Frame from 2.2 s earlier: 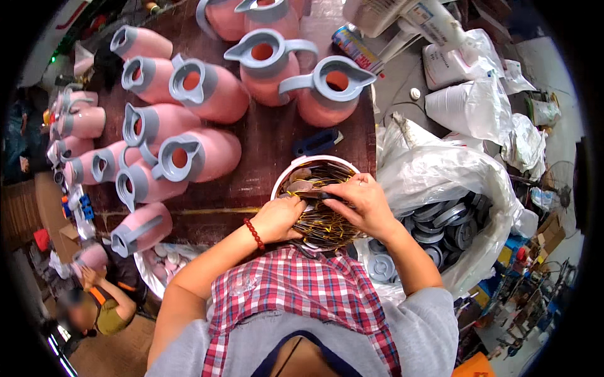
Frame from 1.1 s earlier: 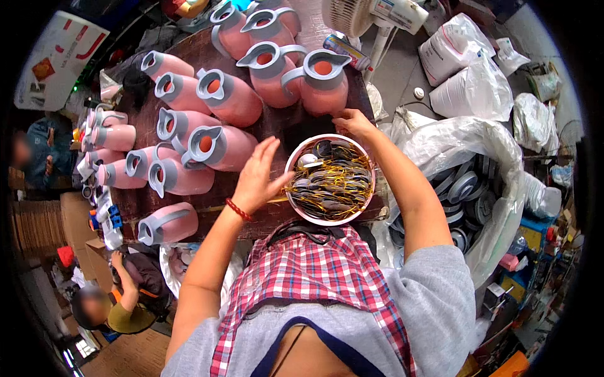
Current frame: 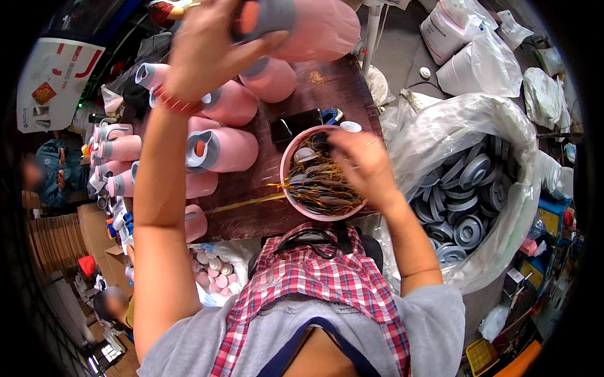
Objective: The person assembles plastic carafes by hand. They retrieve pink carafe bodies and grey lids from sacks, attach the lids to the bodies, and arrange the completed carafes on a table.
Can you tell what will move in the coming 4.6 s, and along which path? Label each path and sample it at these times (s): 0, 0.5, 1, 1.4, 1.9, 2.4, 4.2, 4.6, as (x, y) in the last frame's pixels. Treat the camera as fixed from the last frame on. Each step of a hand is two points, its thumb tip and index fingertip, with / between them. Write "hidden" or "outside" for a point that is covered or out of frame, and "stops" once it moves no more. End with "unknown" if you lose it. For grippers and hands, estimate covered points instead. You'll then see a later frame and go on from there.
pink carafe with grey handle: (304, 28) (242, 204) (239, 186) (222, 166) (228, 134) (225, 144) (245, 233) (227, 211)
pink tub of hang tags: (324, 174) (345, 174) (318, 114) stops
grey round carafe base: hidden hidden hidden hidden hidden hidden (227, 252) (215, 203)
white round tag: (350, 127) (354, 143) hidden hidden hidden hidden hidden hidden
left hand: (271, 41)/outside (223, 226)/(203, 189) (230, 205)/(211, 180) (211, 171)/(199, 165) (220, 120)/(188, 109) (216, 138)/(183, 121) (223, 244)/(236, 240) (205, 246)/(210, 233)
right hand: (339, 155)/(339, 134) (352, 141)/(351, 131) (449, 166)/(449, 149) (443, 152)/(444, 147) (420, 141)/(420, 131) (402, 166)/(414, 150) (255, 274)/(224, 259) (219, 212)/(213, 196)

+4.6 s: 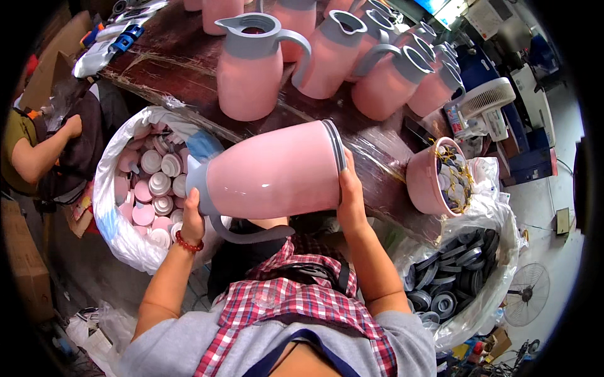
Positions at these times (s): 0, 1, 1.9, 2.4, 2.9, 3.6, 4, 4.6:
pink carafe with grey handle: (267, 174) (311, 235) (325, 226) (338, 253) (341, 258) (317, 240) (361, 235) (369, 242)
grey round carafe base: (335, 156) hidden hidden (390, 249) (410, 263) (395, 246) hidden hidden
pink and white carafe lid: hidden hidden (277, 196) (273, 243) (262, 240) (214, 214) (282, 276) (400, 287)
left hand: (189, 189)/(207, 179) (170, 195)/(168, 167) (264, 223)/(252, 176) (276, 253)/(271, 205) (253, 228)/(275, 216) (216, 199)/(240, 192) (293, 280)/(284, 232) (365, 299)/(423, 276)
right hand: (341, 173)/(327, 145) (365, 232)/(348, 223) (377, 250)/(366, 235) (384, 265)/(375, 252) (383, 293)/(388, 264) (348, 288)/(376, 248) (406, 237)/(402, 215) (362, 200)/(342, 197)

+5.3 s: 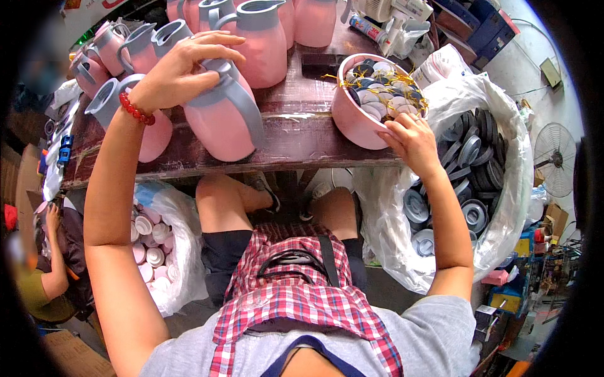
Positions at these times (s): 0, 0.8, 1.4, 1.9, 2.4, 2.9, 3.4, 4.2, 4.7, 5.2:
pink carafe with grey handle: (223, 113) (199, 110) (199, 110) (199, 110) (199, 110) (200, 135) (99, 193) (43, 248) stops
pink carafe with grey handle: (146, 127) (146, 127) (146, 127) (146, 127) (146, 127) (146, 127) (146, 127) (140, 114) (154, 124) (145, 142)
pink and white carafe lid: (210, 62) (198, 59) (198, 59) (198, 59) (198, 59) (195, 67) (79, 152) (38, 155) stops
round hang tag with gold string: hidden (384, 48) (268, 117) (282, 97) (233, 115) (194, 110) (97, 188) hidden hidden hidden
left hand: (203, 75)/(238, 59) (260, 116)/(267, 83) (241, 120)/(242, 111) (205, 112)/(219, 106) (214, 138)/(230, 123) (171, 108)/(178, 86) (93, 197)/(82, 187) (130, 91)/(100, 77) (140, 106)/(132, 62) (139, 127)/(119, 94)
right hand: (383, 135)/(388, 128) (391, 34)/(383, 37) (257, 102)/(260, 101) (269, 84)/(263, 83) (245, 100)/(235, 96) (223, 156)/(234, 92) (140, 179)/(128, 142) (223, 179)/(217, 165) (453, 178)/(461, 173) (458, 168)/(467, 157)

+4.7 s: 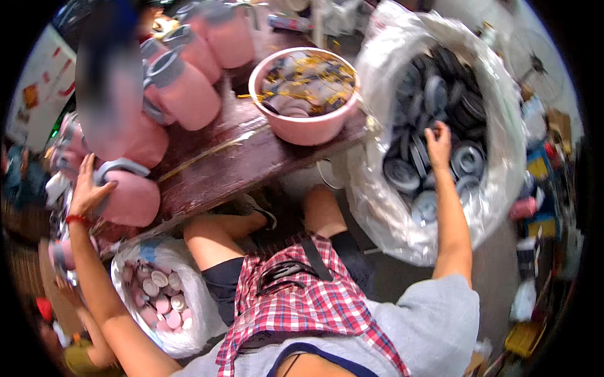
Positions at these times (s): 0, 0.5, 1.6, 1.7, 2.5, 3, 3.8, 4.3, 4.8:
pink carafe with grey handle: (126, 195) (116, 216) (209, 224) (195, 237) (206, 258) (216, 273) (246, 242) (242, 224) (219, 217)
grey round carafe base: hidden hidden (254, 194) (225, 199) (222, 235) (222, 259) hidden hidden (286, 161)
pink and white carafe lid: hidden hidden hidden hidden hidden hidden hidden (158, 271) (163, 257)
left hand: (110, 184)/(92, 152) (113, 203)/(89, 184) (159, 256)/(168, 239) (158, 264)/(161, 246) (172, 264)/(188, 256) (182, 272)/(198, 268) (204, 276)/(193, 272) (164, 273)/(147, 266) (154, 256)/(154, 235)
right hand: (428, 131)/(434, 122) (436, 117)/(440, 101) (276, 216)/(260, 175) (238, 223)/(221, 188) (252, 276)/(217, 228) (259, 310)/(219, 272) (260, 211)/(254, 211) (278, 196)/(266, 194) (288, 192)/(279, 168)

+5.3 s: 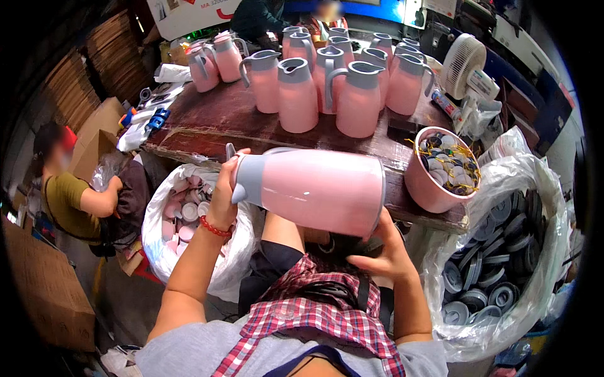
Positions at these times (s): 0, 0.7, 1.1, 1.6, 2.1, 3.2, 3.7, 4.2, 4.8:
pink carafe with grey handle: (313, 190) (346, 225) (338, 257) (371, 161) (337, 142) (331, 150) (331, 150) (330, 156) (331, 169)
pink and white carafe lid: (232, 174) (333, 252) (348, 290) (368, 133) (330, 111) (330, 104) (330, 104) (322, 114) (308, 141)
round hang tag with gold string: hidden hidden hidden hidden (454, 150) (368, 146) (345, 131) (276, 112) hidden
left hand: (234, 160)/(252, 153) (330, 275)/(359, 250) (341, 319)/(373, 310) (358, 159)/(393, 130) (319, 123)/(353, 126) (314, 138)/(327, 139) (327, 139)/(341, 129) (264, 117)/(271, 94) (309, 161)/(318, 117)
right hand: (362, 249)/(373, 204) (344, 202)/(332, 205) (307, 247)/(303, 251) (430, 168)/(433, 170) (463, 150)/(458, 149) (381, 140)/(371, 136) (338, 165)/(358, 133) (334, 183)/(340, 172) (301, 215)/(307, 199)

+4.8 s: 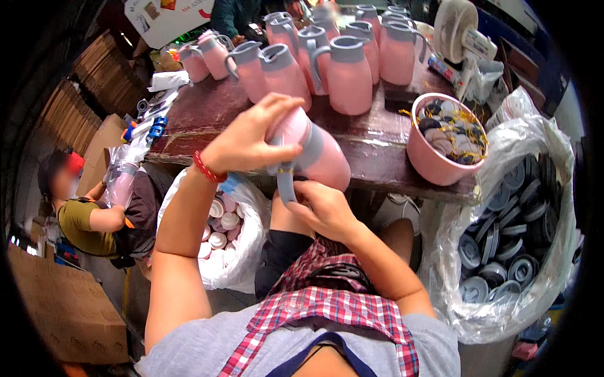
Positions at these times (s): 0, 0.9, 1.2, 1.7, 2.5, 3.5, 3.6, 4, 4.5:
pink carafe with grey handle: (313, 156) (320, 186) (313, 171) (315, 178) (314, 187) (207, 131) (195, 128) (191, 116) (198, 118)
pink and white carafe lid: (288, 129) (242, 201) (230, 164) (238, 168) (206, 213) (175, 107) (176, 103) (171, 91) (172, 93)
left hand: (293, 149)/(298, 103) (267, 226)/(256, 168) (246, 161)/(242, 129) (238, 146)/(262, 149) (252, 200)/(242, 161) (191, 108)/(183, 105) (189, 104)/(176, 103) (189, 92)/(174, 83) (246, 69)/(238, 64)
right hand: (298, 203)/(302, 187) (388, 167)/(365, 160) (403, 174)/(388, 160) (358, 218)/(388, 185) (395, 158)/(369, 153) (367, 169)/(360, 168) (411, 191)/(407, 188) (469, 286)/(483, 280) (458, 296)/(472, 287)

